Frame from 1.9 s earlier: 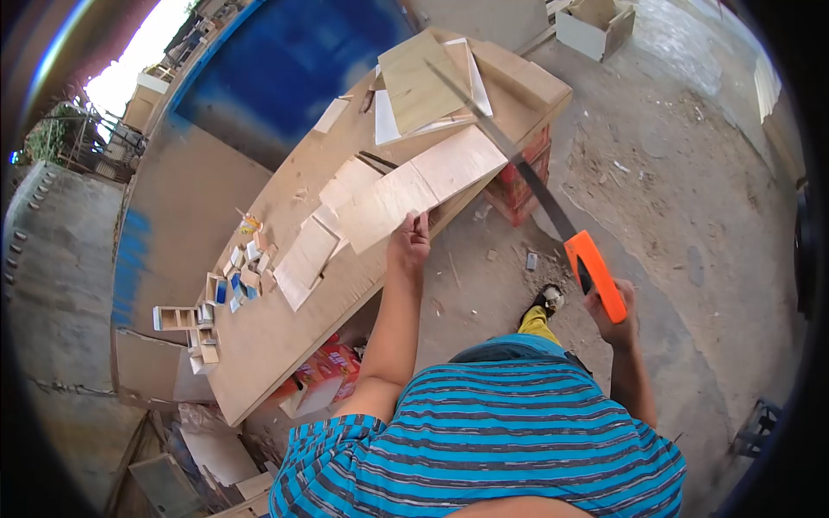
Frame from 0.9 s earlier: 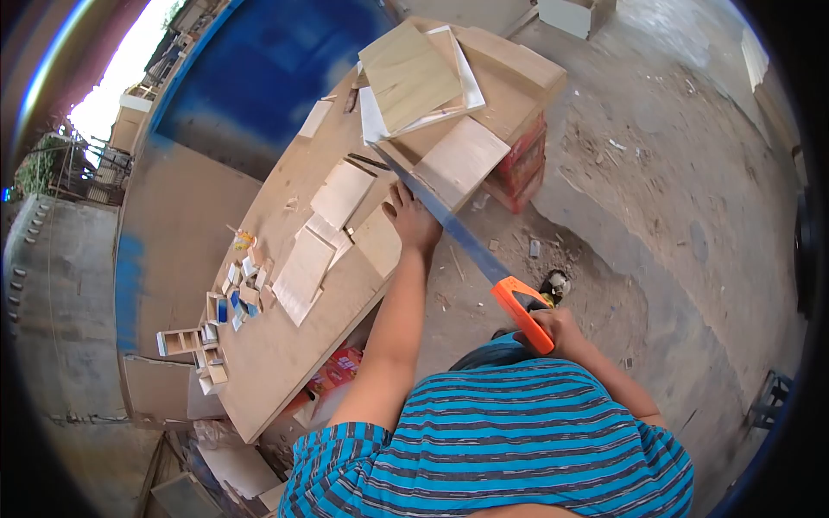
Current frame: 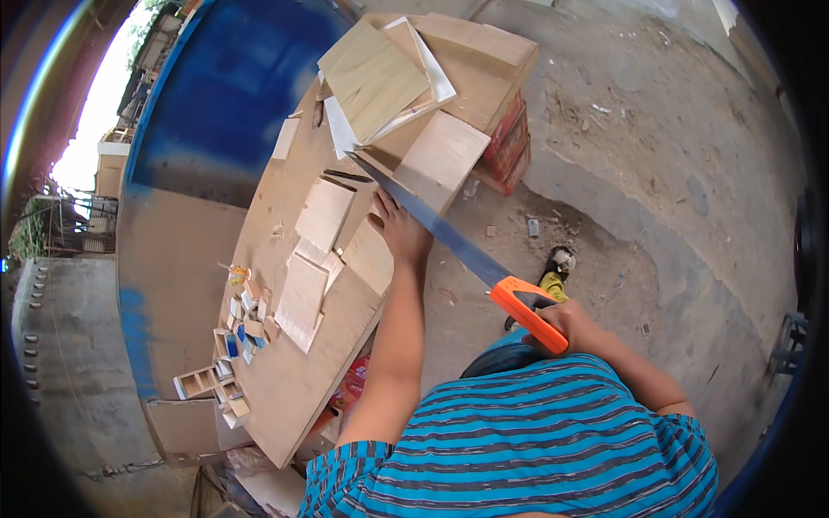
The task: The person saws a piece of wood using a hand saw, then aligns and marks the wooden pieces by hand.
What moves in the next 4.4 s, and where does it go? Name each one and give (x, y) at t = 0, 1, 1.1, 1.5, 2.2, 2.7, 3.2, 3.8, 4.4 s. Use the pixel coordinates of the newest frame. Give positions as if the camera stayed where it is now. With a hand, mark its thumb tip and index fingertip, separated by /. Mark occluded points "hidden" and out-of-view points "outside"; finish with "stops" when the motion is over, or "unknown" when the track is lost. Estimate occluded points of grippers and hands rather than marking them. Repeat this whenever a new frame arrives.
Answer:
hand saw with orange handle: (471, 256) (470, 247) (469, 248) (447, 231) (480, 246) (459, 232) (434, 224) (451, 232) (470, 247)
long pale plywood board: (417, 179) (416, 181) (416, 184) (416, 184) (414, 189) (408, 203) (405, 200) (404, 197) (409, 193)
left hand: (419, 207)/(389, 186) (417, 206)/(389, 188) (413, 204)/(385, 188) (406, 205)/(379, 189) (402, 200)/(375, 189) stops
right hand: (527, 345)/(533, 331) (518, 321)/(529, 316) (520, 322)/(532, 318) (495, 294)/(505, 288) (528, 317)/(542, 314) (507, 306)/(524, 305) (476, 285)/(494, 289) (510, 309)/(529, 312) (514, 312)/(533, 313)

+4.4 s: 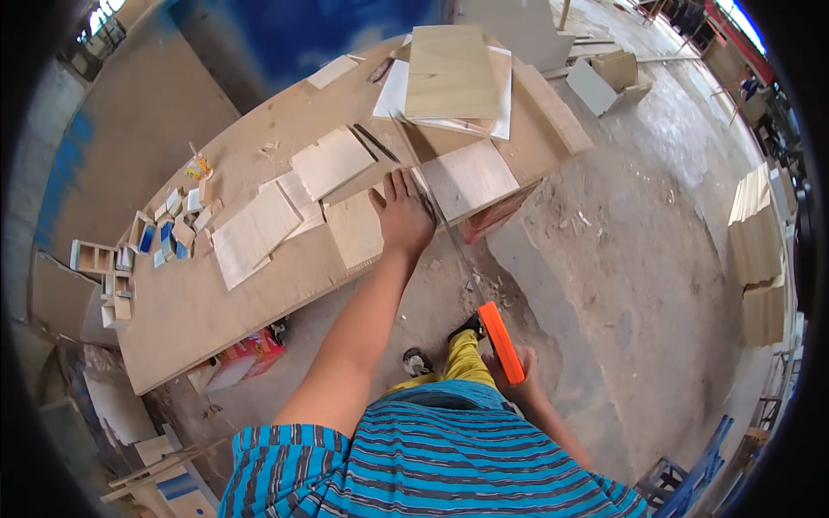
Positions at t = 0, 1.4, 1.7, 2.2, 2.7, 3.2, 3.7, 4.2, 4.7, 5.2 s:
hand saw with orange handle: (469, 272) (459, 216) (458, 225) (460, 256) (444, 218) (444, 223) (469, 284) (471, 270) (454, 254) (479, 289)
right hand: (483, 347)/(497, 354) (477, 283)/(481, 284) (479, 294)/(485, 297) (477, 321)/(486, 326) (460, 286)/(472, 291) (471, 293)/(481, 301) (486, 365)/(498, 368) (491, 342)/(504, 351) (463, 329)/(479, 341) (495, 382)/(505, 392)

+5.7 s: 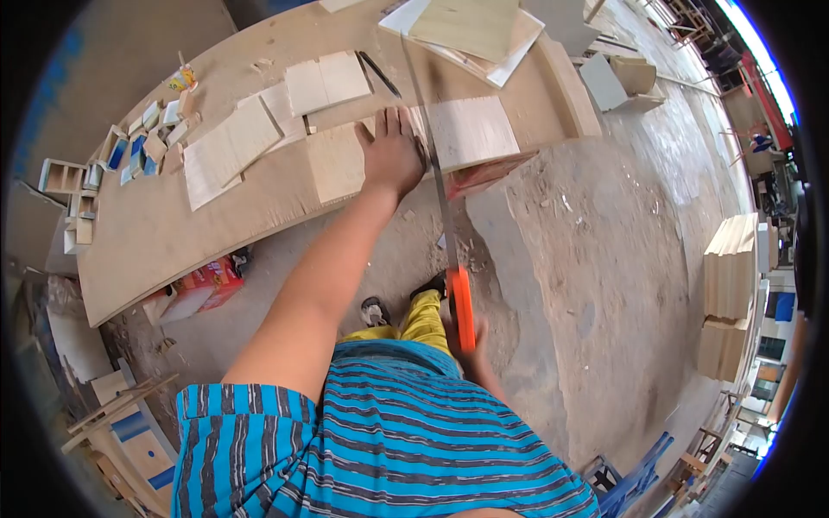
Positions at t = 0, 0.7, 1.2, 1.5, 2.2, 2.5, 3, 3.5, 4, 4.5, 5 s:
hand saw with orange handle: (448, 233) (443, 171) (436, 151) (450, 239) (439, 168) (446, 177) (468, 246) (471, 240) (467, 243) (484, 246) (473, 219)
left hand: (413, 139)/(399, 108) (414, 142)/(400, 111) (413, 139)/(399, 108) (413, 137)/(398, 108) (420, 156)/(410, 121) (416, 147)/(402, 117) (425, 180)/(406, 119) stops
right hand: (440, 319)/(453, 328) (449, 257)/(460, 271) (445, 230)/(453, 247) (448, 334)/(457, 341) (443, 252)/(454, 269) (451, 267)/(461, 282) (476, 342)/(487, 344) (481, 326)/(491, 335) (478, 312)/(488, 319) (497, 318)/(505, 319) (483, 294)/(489, 296)

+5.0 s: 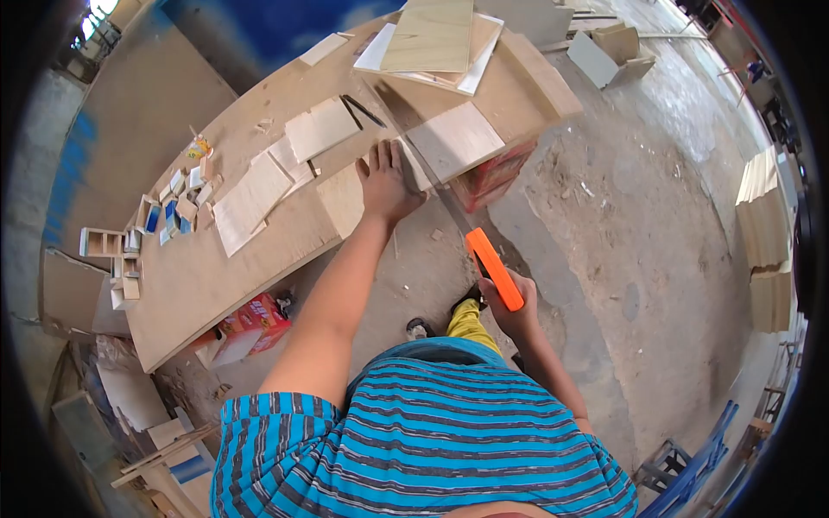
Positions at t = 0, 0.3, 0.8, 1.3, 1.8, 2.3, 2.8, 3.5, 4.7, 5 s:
hand saw with orange handle: (460, 218) (448, 210) (453, 196) (444, 208) (446, 204) (444, 198) (440, 187) (449, 207) (455, 219) (444, 198)
right hand: (483, 283)/(491, 285) (475, 273)/(482, 276) (491, 264)/(498, 272) (472, 277)/(484, 283) (471, 272)/(484, 280) (470, 272)/(486, 279) (469, 254)/(483, 264) (475, 273)/(490, 282) (481, 285)/(493, 289) (469, 270)/(478, 272)

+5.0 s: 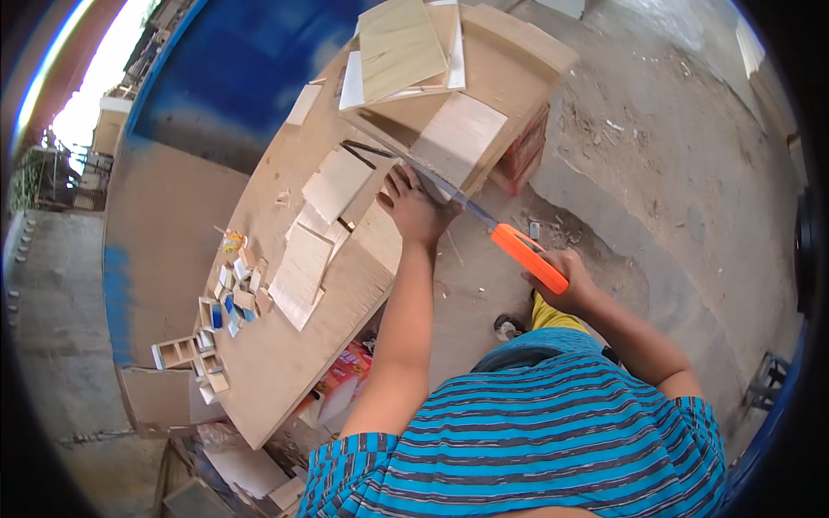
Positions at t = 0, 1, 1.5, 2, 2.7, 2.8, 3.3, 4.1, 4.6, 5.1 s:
hand saw with orange handle: (477, 212) (514, 234) (497, 223) (478, 205) (506, 226) (494, 226) (506, 238) (497, 223) (501, 228) (484, 214)
right hand: (527, 276)/(537, 274) (565, 300)/(575, 298) (542, 288)/(548, 285) (524, 266)/(533, 266) (557, 299)/(563, 298) (542, 291)/(550, 289) (547, 296)/(553, 294) (541, 281)/(554, 282) (554, 306)/(566, 309) (547, 288)/(559, 292)

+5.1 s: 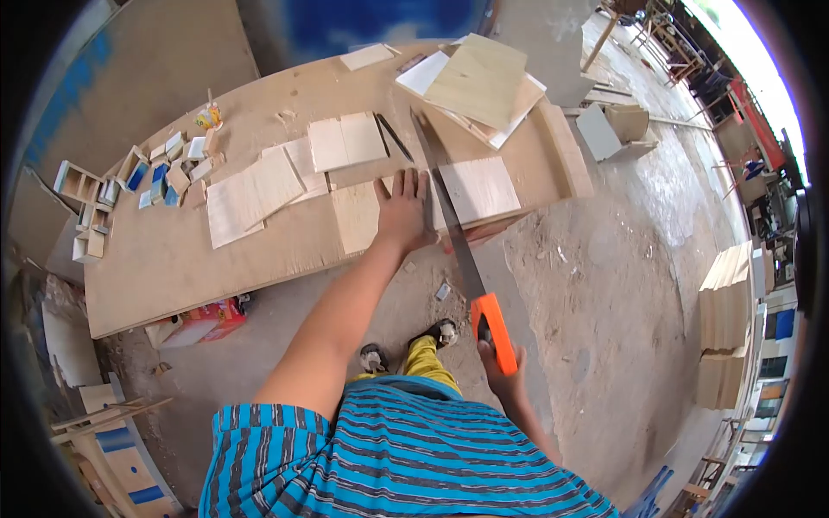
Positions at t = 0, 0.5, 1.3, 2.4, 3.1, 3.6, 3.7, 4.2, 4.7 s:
hand saw with orange handle: (465, 259) (458, 222) (458, 221) (494, 303) (466, 302) (458, 264) (460, 261) (456, 267) (468, 300)
long pale plywood board: (433, 199) (434, 199) (445, 192) (455, 212) (440, 219) (432, 216) (433, 214) (429, 201) (434, 208)
left hand: (433, 237)/(421, 172) (429, 244)/(420, 172) (425, 209)/(424, 200) (433, 224)/(432, 219) (424, 238)/(426, 190) (422, 200)/(422, 187) (420, 187)/(422, 184) (418, 173)/(412, 170) (422, 182)/(421, 179)
right hand: (481, 345)/(488, 353) (470, 289)/(475, 300) (467, 292)/(472, 289) (497, 391)/(506, 383) (463, 372)/(471, 376) (459, 335)/(464, 339) (463, 333)/(469, 337) (467, 349)/(475, 352) (482, 392)/(490, 389)

